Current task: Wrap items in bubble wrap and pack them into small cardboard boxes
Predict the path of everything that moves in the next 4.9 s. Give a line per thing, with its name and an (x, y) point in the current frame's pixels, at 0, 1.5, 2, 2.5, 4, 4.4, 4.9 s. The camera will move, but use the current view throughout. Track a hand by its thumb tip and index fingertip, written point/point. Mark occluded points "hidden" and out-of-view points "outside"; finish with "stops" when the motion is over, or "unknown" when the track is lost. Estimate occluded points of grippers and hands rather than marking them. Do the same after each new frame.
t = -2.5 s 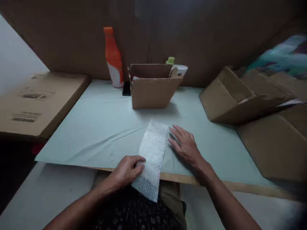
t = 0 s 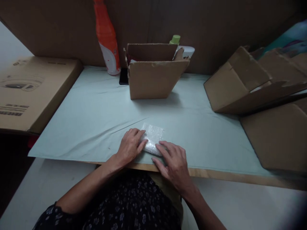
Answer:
small open cardboard box with red and white pouch: (154, 72) (160, 77) (148, 101) (146, 99) (132, 118) (269, 149) (277, 146)
bubble wrap sheet: (153, 141) (173, 147) (154, 92) (143, 102) (131, 124) hidden hidden
left hand: (145, 139)/(146, 133) (144, 84)/(145, 89) (127, 121)/(136, 118) (113, 117)/(88, 90) (121, 135)/(114, 132) (212, 143)/(206, 115) (234, 182)/(231, 146)
right hand: (155, 154)/(154, 144) (179, 152)/(170, 148) (171, 99)/(164, 96) (192, 84)/(190, 85) (160, 140)/(163, 128) (242, 177)/(257, 172) (245, 176)/(266, 171)

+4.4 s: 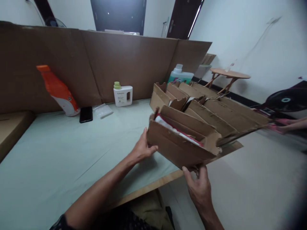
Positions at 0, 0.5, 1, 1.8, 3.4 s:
small open cardboard box with red and white pouch: (182, 139) (188, 135) (188, 129) stops
left hand: (158, 148)/(150, 128) (184, 171)/(175, 145) (182, 165)/(178, 143) (130, 168)/(129, 157) (129, 172)/(129, 162)
right hand: (184, 165)/(191, 156) (188, 163)/(197, 153) (187, 159)/(196, 149) (185, 164)/(179, 161) (185, 126)/(185, 125)

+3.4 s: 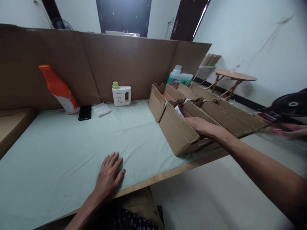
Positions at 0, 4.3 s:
left hand: (121, 169)/(123, 159) (140, 122)/(139, 120)
right hand: (178, 127)/(178, 125) (222, 104)/(219, 106)

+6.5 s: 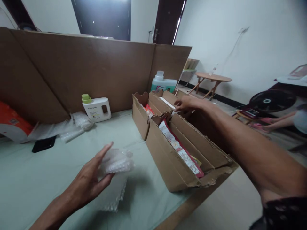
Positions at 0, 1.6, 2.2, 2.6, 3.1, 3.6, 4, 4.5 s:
small open cardboard box with red and white pouch: (180, 155) (180, 155) (180, 155) (180, 155) (180, 155) (172, 149) (136, 190) (115, 191)
small bubble wrap roll: (117, 162) (40, 121) (70, 136) (62, 137) stops
long bubble wrap sheet: (113, 194) (40, 136) (54, 123) (49, 124) stops
folded bubble wrap piece: hidden (104, 84) (76, 119) (69, 117) (73, 120) stops
left hand: (110, 168)/(113, 146) (46, 126)/(13, 105) (68, 131)/(66, 121) (62, 136)/(53, 122) (64, 150)/(62, 138) (55, 224)/(61, 202) outside/(16, 223) outside
right hand: (175, 108)/(175, 108) (99, 95)/(107, 95) (78, 126)/(75, 121) (74, 128)/(70, 120) (95, 191)/(87, 179) (175, 184)/(172, 178) outside unknown

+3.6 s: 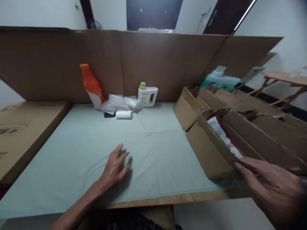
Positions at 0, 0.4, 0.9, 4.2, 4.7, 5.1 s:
small open cardboard box with red and white pouch: (221, 148) (179, 168) (155, 164) (147, 120) (143, 116) (140, 116)
long bubble wrap sheet: (114, 103) (114, 103) (114, 103) (116, 100) (107, 134) (115, 147)
left hand: (126, 164)/(128, 154) (122, 170)/(119, 151) (121, 175)/(118, 161) (115, 104)/(115, 100) (103, 144)/(102, 136) (105, 135)/(102, 123)
right hand: (239, 167)/(235, 163) (200, 202)/(188, 204) unknown

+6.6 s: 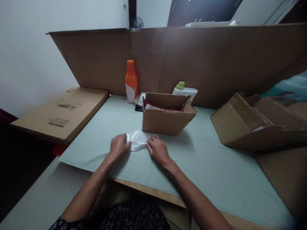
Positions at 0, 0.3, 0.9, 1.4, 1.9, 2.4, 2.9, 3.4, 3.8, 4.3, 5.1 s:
long bubble wrap sheet: (139, 141) (142, 146) (167, 179) (150, 179) (149, 179) (149, 178) (149, 176) (149, 176) (149, 176) (151, 179) (155, 172)
left hand: (129, 141)/(127, 139) (130, 139)/(130, 139) (143, 144)/(151, 136) (151, 137)/(158, 129) (161, 140)/(164, 131) (166, 139)/(165, 133) (158, 137)/(156, 132) (143, 131)/(143, 129) (145, 122)/(146, 125) (149, 150)/(148, 152) (156, 197)/(159, 175)
right hand: (147, 144)/(145, 144) (155, 152)/(153, 152) (176, 206)/(178, 186) (180, 212)/(171, 200) (172, 204)/(165, 196) (174, 141)/(174, 134) (177, 144)/(175, 139) (180, 148)/(177, 143) (172, 131)/(172, 126) (164, 139)/(165, 140) (151, 149)/(150, 139)

